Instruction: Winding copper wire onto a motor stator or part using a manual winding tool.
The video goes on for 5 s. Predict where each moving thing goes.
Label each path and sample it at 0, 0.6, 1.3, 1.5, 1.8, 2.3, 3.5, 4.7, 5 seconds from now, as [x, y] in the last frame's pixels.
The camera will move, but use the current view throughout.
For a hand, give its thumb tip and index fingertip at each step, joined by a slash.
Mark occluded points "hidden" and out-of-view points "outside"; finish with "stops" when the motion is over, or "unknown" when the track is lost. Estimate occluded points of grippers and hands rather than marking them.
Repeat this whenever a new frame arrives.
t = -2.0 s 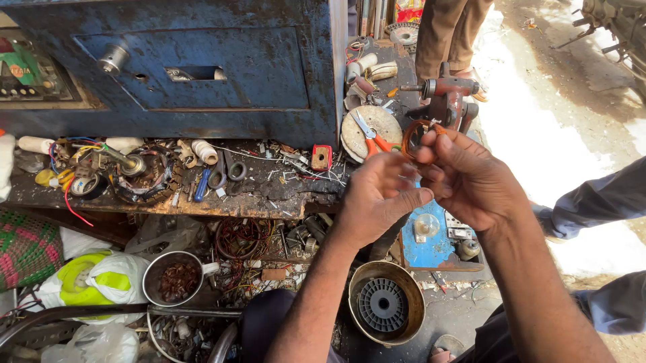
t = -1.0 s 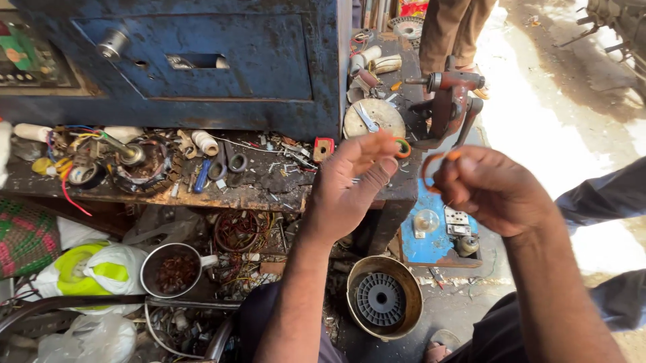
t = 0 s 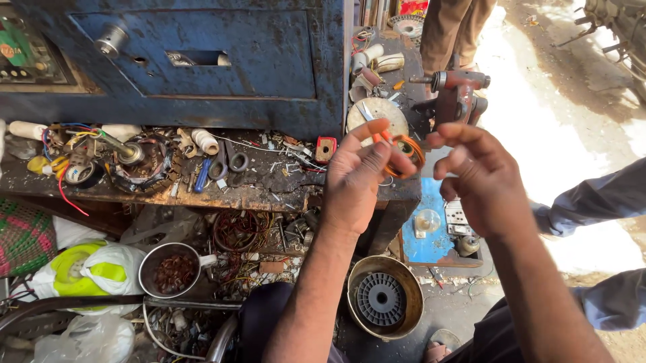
copper wire coil: [404, 156] [394, 151] [401, 151] [402, 150] [399, 153] [414, 173] [436, 166] stops
left hand: [383, 145]/[387, 124] [370, 144]/[375, 123] [392, 161]/[378, 117] [389, 157]/[376, 114] [370, 143]/[379, 124] [393, 152]/[403, 141] [390, 165]/[378, 126] [433, 220]/[426, 154] [421, 201]/[427, 175]
right hand: [452, 151]/[445, 133] [424, 177]/[424, 173] [419, 191]/[412, 190] [427, 190]/[418, 193] [420, 191]/[410, 181] [437, 183]/[421, 177] [446, 176]/[436, 172] [464, 180]/[451, 177] [458, 180]/[445, 180]

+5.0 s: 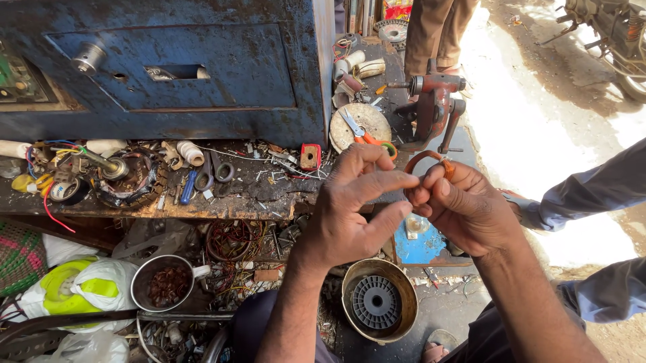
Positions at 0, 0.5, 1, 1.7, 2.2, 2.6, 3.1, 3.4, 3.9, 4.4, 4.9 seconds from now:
copper wire coil: [427, 169] [425, 168] [435, 168] [431, 177] [419, 188] [400, 206] [388, 201] [348, 191] [340, 222] [332, 215] [338, 215]
orange-handled scissors: [363, 137] [363, 137] [363, 137] [363, 137] [363, 137] [363, 137] [363, 137] [363, 137] [363, 137] [364, 137] [386, 223]
left hand: [407, 207]/[411, 181] [396, 194]/[394, 185] [395, 188]/[402, 175] [407, 194]/[401, 190] [378, 166]/[371, 144] [396, 215]/[403, 163] [382, 181]/[384, 168] [340, 171]/[342, 149] [349, 198]/[350, 197] [337, 192]/[336, 194] [341, 191]/[342, 188]
right hand: [445, 184]/[432, 184] [439, 181]/[428, 180] [444, 189]/[435, 185] [432, 205]/[425, 202] [430, 208]/[422, 214] [420, 219]/[408, 225] [402, 223]/[393, 187] [397, 233]/[392, 233] [423, 163]/[424, 162] [372, 160]/[371, 118] [404, 246]/[371, 223]

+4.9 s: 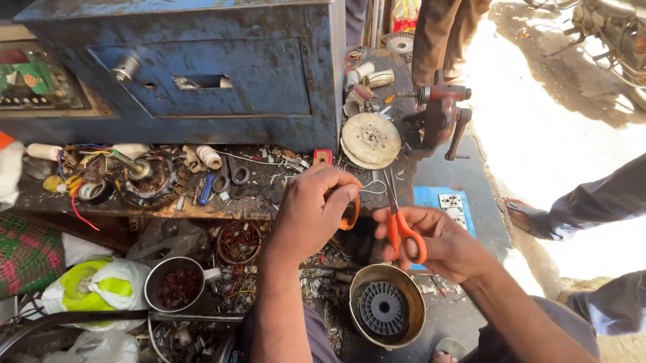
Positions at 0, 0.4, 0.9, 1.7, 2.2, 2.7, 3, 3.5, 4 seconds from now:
copper wire coil: [349, 210] [325, 167] [370, 177] [409, 155] [422, 170] [402, 219] [402, 254] hidden hidden
orange-handled scissors: [396, 217] [390, 158] [383, 141] stops
left hand: [352, 187]/[353, 185] [312, 145]/[308, 131] [355, 150]/[338, 139] [407, 182]/[386, 146] [417, 202]/[409, 183] [381, 239]/[369, 234] [378, 276]/[370, 267] [288, 30]/[281, 46] unknown
right hand: [412, 241]/[380, 220] [395, 177]/[405, 157] [379, 174]/[375, 167] [417, 145]/[413, 138] [429, 164]/[422, 156] [404, 249]/[406, 221] [409, 266]/[414, 251] [425, 268]/[418, 236] [446, 155]/[452, 134]

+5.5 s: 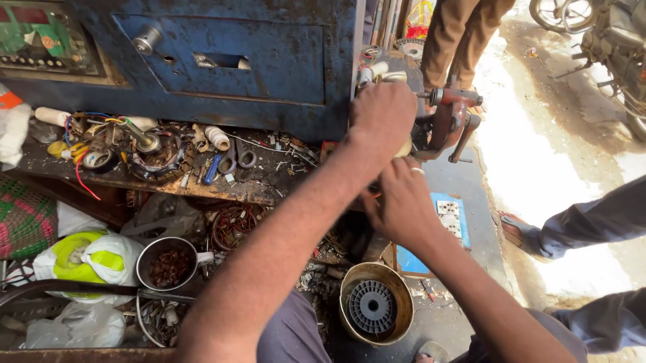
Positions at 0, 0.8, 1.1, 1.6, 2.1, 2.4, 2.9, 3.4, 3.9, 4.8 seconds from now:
beige round plate: [402, 146] [433, 95] [432, 96] [431, 92] [425, 91] [430, 90] [431, 90] [435, 86] stops
whitish round plate: [370, 155] [370, 155] [370, 155] [370, 155] [370, 155] [378, 119] [385, 73] [424, 76] [428, 70] [424, 74]
red block with a hole: [327, 151] [327, 151] [356, 128] [404, 90] [417, 96] [425, 89] stops
left hand: [398, 106]/[395, 109] [444, 128]/[440, 97] [341, 146]/[343, 147] [403, 105]/[400, 76] [400, 119]/[410, 100] [403, 157]/[385, 138] [383, 114]/[371, 87] [429, 128]/[437, 94] [380, 150]/[378, 155] [396, 101]/[402, 94]
right hand: [364, 194]/[376, 166] [440, 133]/[427, 55] [422, 131]/[429, 68] [421, 131]/[428, 67] [415, 137]/[422, 68] [418, 129]/[424, 66] [418, 131]/[425, 65] [416, 139]/[421, 50] [420, 130]/[419, 62] [416, 130]/[419, 60]

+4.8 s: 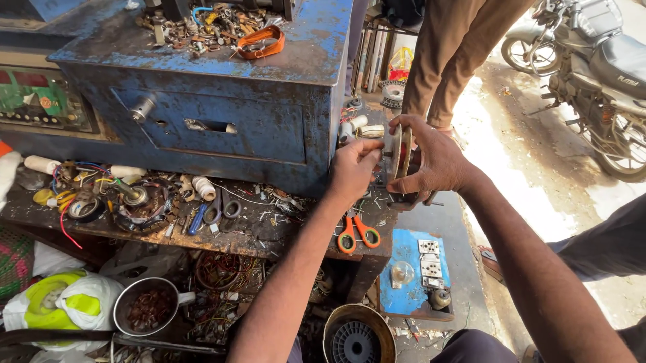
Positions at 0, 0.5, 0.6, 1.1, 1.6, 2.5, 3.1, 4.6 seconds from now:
left hand: [376, 152]/[382, 146] [384, 148]/[378, 144] [384, 149]/[378, 146] [384, 144]/[380, 147] [384, 150]/[379, 136] [389, 142]/[385, 145] [380, 159]/[380, 153] [379, 159]/[381, 161]

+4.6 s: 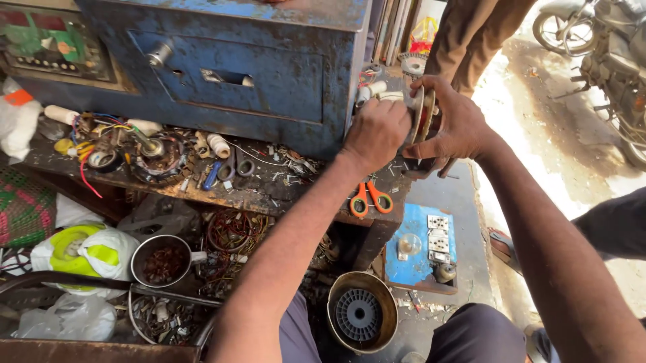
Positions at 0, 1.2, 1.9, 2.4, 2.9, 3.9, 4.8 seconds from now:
left hand: [397, 125]/[399, 126] [341, 274]/[341, 266] [377, 255]/[385, 254] [234, 218]/[251, 216] [374, 273]/[364, 213] [413, 248]/[401, 249] [399, 121]/[401, 121]
right hand: [411, 153]/[418, 87] [359, 320]/[365, 282] [422, 242]/[419, 259] unknown

